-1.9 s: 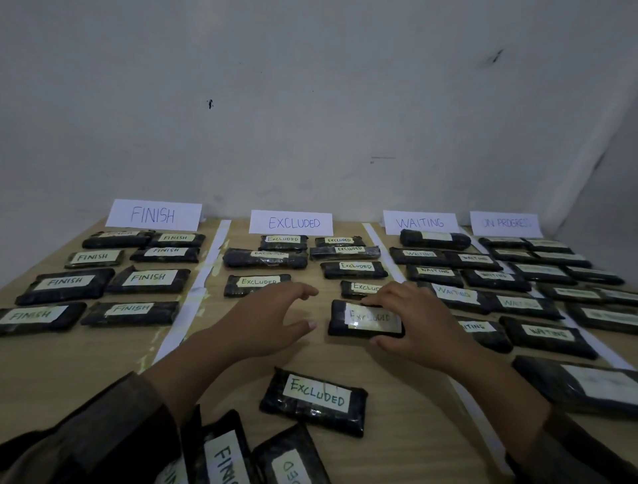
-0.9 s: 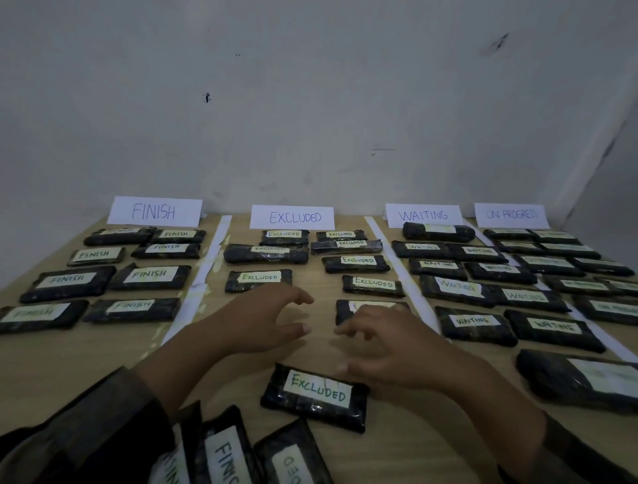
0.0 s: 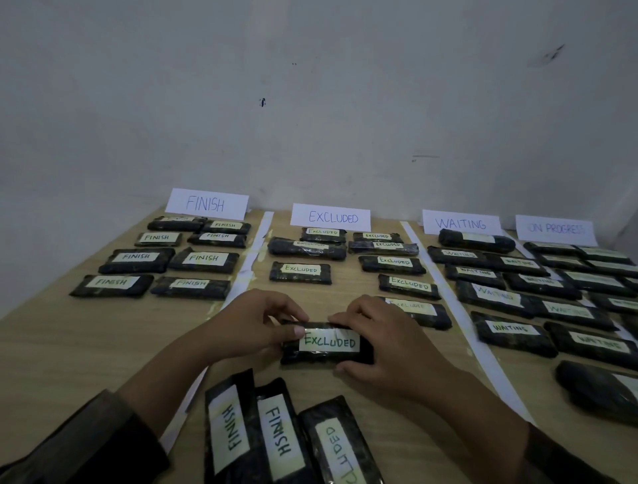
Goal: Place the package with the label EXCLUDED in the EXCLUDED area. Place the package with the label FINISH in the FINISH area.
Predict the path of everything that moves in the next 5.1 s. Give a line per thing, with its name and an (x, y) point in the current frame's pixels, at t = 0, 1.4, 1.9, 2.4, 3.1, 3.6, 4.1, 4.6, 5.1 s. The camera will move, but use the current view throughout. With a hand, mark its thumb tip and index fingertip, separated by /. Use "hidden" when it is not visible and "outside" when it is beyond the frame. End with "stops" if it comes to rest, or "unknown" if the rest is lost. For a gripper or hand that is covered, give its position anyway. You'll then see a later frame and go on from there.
black package labeled EXCLUDED: (328, 343) (296, 298) stops
black package labeled EXCLUDED: (339, 449) (339, 449) (347, 458) (358, 363) (370, 349) (429, 341) (422, 346) stops
black package labeled FINISH: (282, 434) (282, 434) (282, 434) (282, 434) (282, 434) (282, 434) (282, 434) (281, 435) (291, 408)
left hand: (303, 331)/(307, 322) (271, 316)/(272, 289) (323, 363)/(327, 339) (349, 387)/(350, 340) (348, 332)/(355, 311) (377, 346)/(381, 309) (368, 348)/(374, 314) (299, 362)/(305, 343) (286, 379)/(289, 368)
right hand: (334, 370)/(328, 318) (301, 329)/(299, 297) (329, 443)/(320, 392) (355, 354)/(374, 321) (376, 381)/(371, 323) (429, 365)/(428, 311) (420, 362)/(420, 311) (276, 471)/(279, 384) (299, 435)/(287, 370)

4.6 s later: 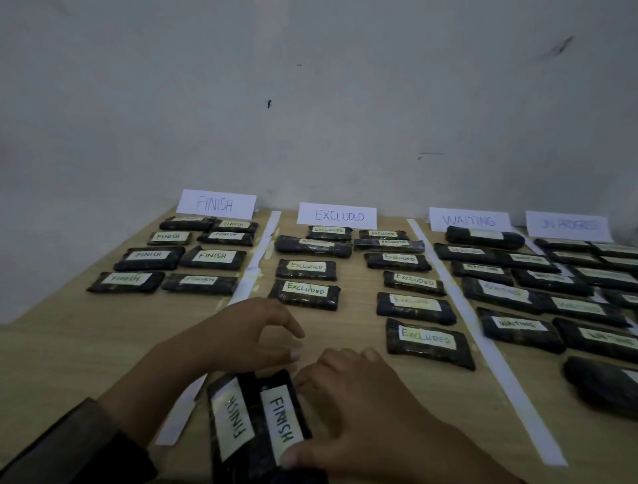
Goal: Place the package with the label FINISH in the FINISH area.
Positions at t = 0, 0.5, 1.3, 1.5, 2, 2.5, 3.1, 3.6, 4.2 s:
black package labeled FINISH: (285, 423) (294, 398) (301, 328) (279, 311) (188, 299) (169, 314) (162, 315) stops
black package labeled FINISH: (234, 421) (234, 421) (234, 421) (234, 421) (234, 421) (234, 421) (241, 430) (260, 382) (264, 315)
left hand: (303, 354)/(310, 336) (291, 370)/(293, 360) (270, 327)/(277, 295) (232, 328)/(237, 291) (123, 344)/(135, 304) (118, 356)/(121, 318) (155, 361)/(172, 317) (249, 379)/(257, 332) (252, 339)/(244, 319)
right hand: (279, 456)/(283, 374) (302, 423)/(291, 361) (309, 356)/(303, 301) (285, 332)/(281, 279) (200, 316)/(197, 269) (175, 329)/(184, 290) (169, 430)/(195, 353) (254, 403)/(236, 334) (262, 320)/(278, 259)

